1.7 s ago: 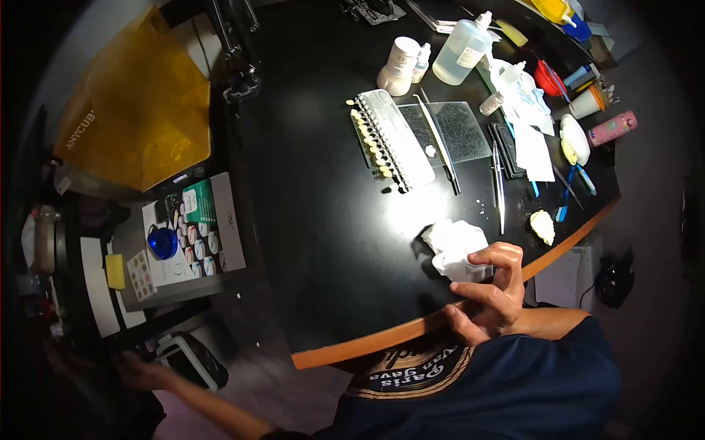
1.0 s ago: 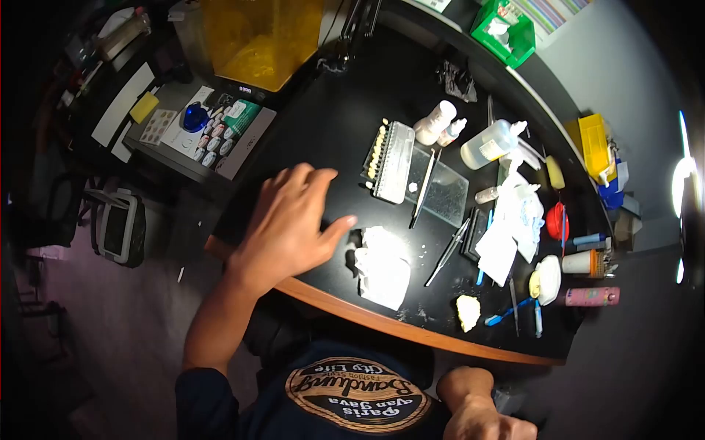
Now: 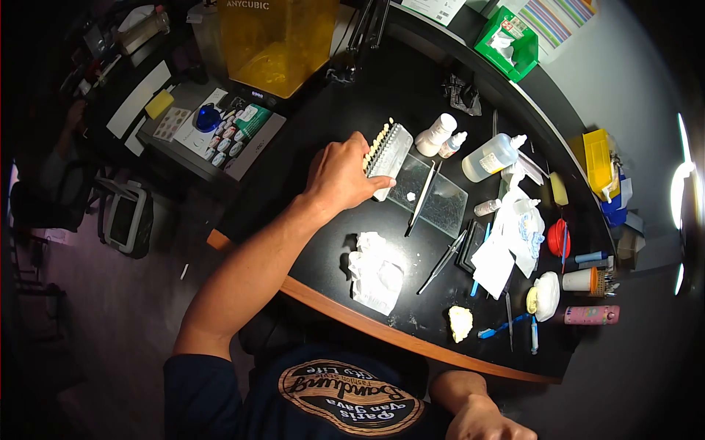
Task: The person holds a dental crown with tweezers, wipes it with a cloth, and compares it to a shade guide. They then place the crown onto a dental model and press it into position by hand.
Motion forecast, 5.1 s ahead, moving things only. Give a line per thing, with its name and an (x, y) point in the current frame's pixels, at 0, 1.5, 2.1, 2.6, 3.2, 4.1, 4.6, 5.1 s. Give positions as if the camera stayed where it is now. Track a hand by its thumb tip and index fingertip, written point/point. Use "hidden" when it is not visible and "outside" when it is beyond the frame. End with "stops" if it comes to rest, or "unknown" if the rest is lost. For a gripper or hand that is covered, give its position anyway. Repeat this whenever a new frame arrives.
tooth shade guide rack: (388, 157) (401, 128) (390, 126) (369, 118) (360, 122) (349, 135) (354, 147) (352, 150)
flat white tissue sheet: (492, 264) (492, 264) (492, 264) (494, 264) (537, 289) (502, 268) stops
left hand: (387, 181)/(361, 153) (387, 151)/(376, 125) (376, 142)/(367, 114) (363, 131)/(352, 111) (356, 130)/(343, 113) (340, 146)/(324, 131) (348, 160)/(323, 144) (338, 163)/(314, 136)
right hand: outside (520, 365)/(506, 374) (511, 340)/(499, 352) (500, 298)/(505, 287) (548, 321)/(551, 316) (520, 316)/(524, 304) (522, 337)/(529, 331) (563, 420)/(587, 406)

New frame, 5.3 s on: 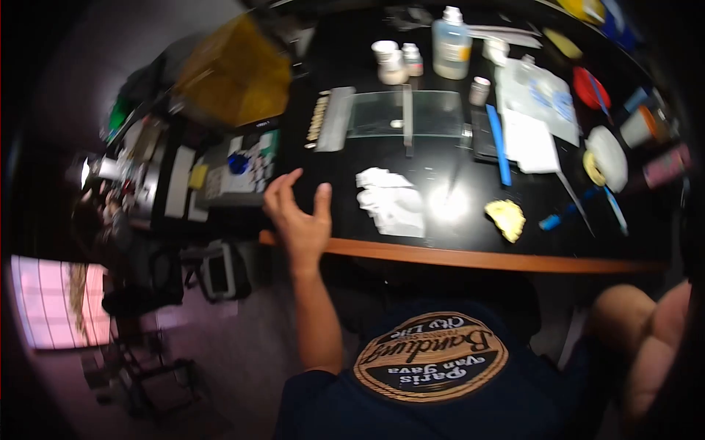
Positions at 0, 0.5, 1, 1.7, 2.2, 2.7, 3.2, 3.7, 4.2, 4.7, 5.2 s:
left hand: (323, 187)/(299, 172) (317, 194)/(302, 181) (296, 216)/(311, 219) (305, 208)/(309, 210) (296, 214)/(305, 212) (306, 209)/(309, 204) (310, 205)/(308, 213) (290, 206)/(308, 210) (299, 204)/(311, 210) stops

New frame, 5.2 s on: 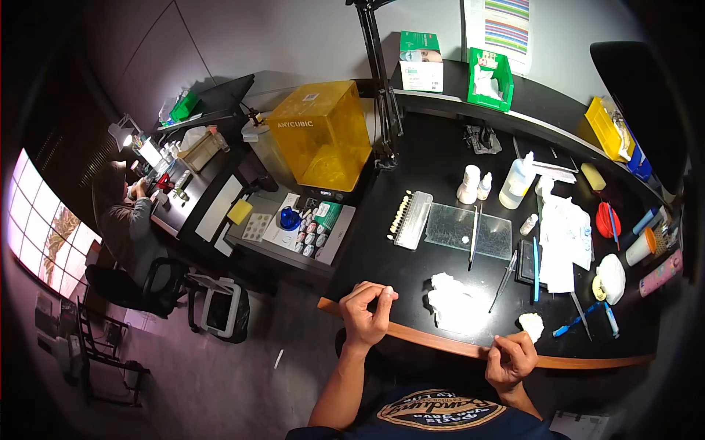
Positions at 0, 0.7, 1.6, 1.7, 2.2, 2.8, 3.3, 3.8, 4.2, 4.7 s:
left hand: (388, 288)/(393, 294) (379, 292)/(389, 296) (400, 318)/(331, 261) (388, 326)/(324, 257) (378, 309)/(368, 304) (419, 357)/(385, 274) (409, 313)/(414, 291) (402, 303)/(404, 294) (399, 301)/(401, 294) (397, 299)/(400, 293)
right hand: (497, 349)/(498, 340) (500, 347)/(500, 340) (508, 359)/(529, 331) (510, 362)/(536, 331) (512, 352)/(520, 356) (491, 384)/(533, 355) (504, 369)/(507, 345) (498, 353)/(496, 348) stops

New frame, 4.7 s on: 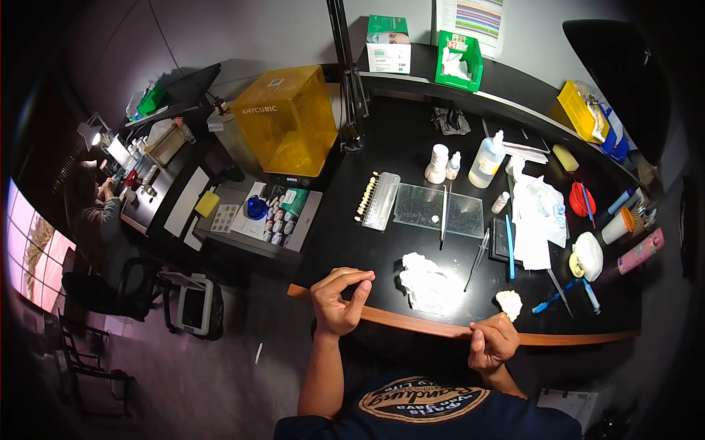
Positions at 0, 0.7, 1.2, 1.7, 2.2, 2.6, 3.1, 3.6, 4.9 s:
left hand: (367, 281)/(370, 274) (368, 281)/(370, 275) (366, 280)/(369, 274) (355, 291)/(365, 291) (278, 260)/(299, 244) (163, 247)/(173, 224) (148, 248)/(152, 225) (142, 239)/(142, 222) (350, 260)/(362, 258)
right hand: (478, 331)/(474, 327) (479, 331)/(475, 328) (479, 330)/(475, 328) (479, 330)/(475, 329) (478, 324)/(474, 324) (477, 316)/(475, 318) (477, 309)/(475, 315) (479, 310)/(477, 317) (552, 372)/(579, 347)

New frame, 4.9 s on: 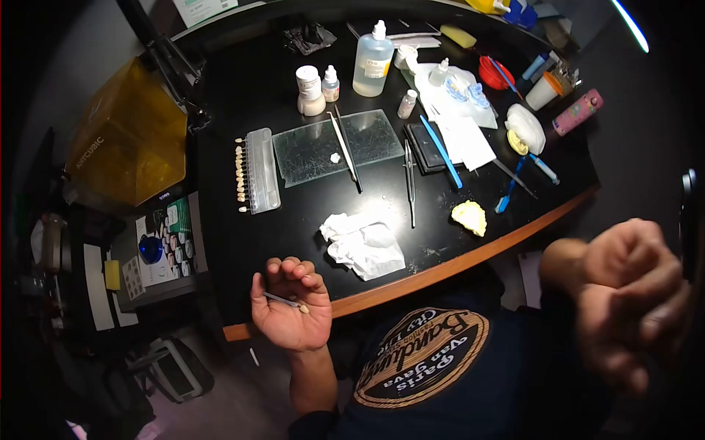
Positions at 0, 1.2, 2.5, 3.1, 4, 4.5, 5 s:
tooth shade guide rack: (258, 170) (258, 170) (233, 182) (239, 176) (237, 205) (243, 177) (243, 178)
single shade tab: (287, 302) (340, 293) (452, 231) (289, 160) (254, 146) (241, 140) (240, 141)
small dental crown: (301, 302) (349, 296) hidden hidden hidden hidden hidden
left hand: (259, 277)/(270, 273) (300, 276)/(332, 250) (259, 210)/(223, 220) (253, 212)/(232, 213) (256, 216)/(232, 213) (257, 214)/(230, 213) (254, 213)/(216, 213)
right hand: (612, 378)/(642, 343) (363, 305)/(363, 295) (472, 238)/(477, 231) (299, 194)/(305, 177) (214, 224)/(214, 207) (319, 150)/(326, 133) (482, 153)/(468, 155)

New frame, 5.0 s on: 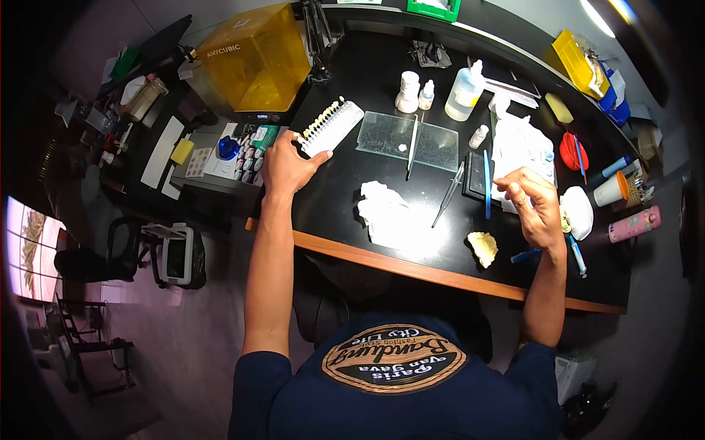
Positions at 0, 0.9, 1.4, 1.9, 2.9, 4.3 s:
tooth shade guide rack: (331, 129) (338, 130) (362, 134) stops
single shade tab: (342, 101) (347, 105) (371, 109) stops
small dental crown: hidden hidden hidden (489, 228) hidden (538, 224)
yellow horseshoe dental model: (565, 222) (565, 222) (565, 222) (565, 222) (565, 222) (500, 218)
left hand: (325, 154)/(298, 140) (336, 153)/(307, 138) (391, 152)/(412, 167) (469, 183)/(513, 197) (478, 190)/(505, 195) (522, 231)/(522, 200)
right hand: (507, 184)/(498, 184) (533, 197)/(531, 197) (508, 246)/(508, 241) (486, 247)/(488, 237) (543, 232)/(544, 228) (541, 229)/(541, 222)

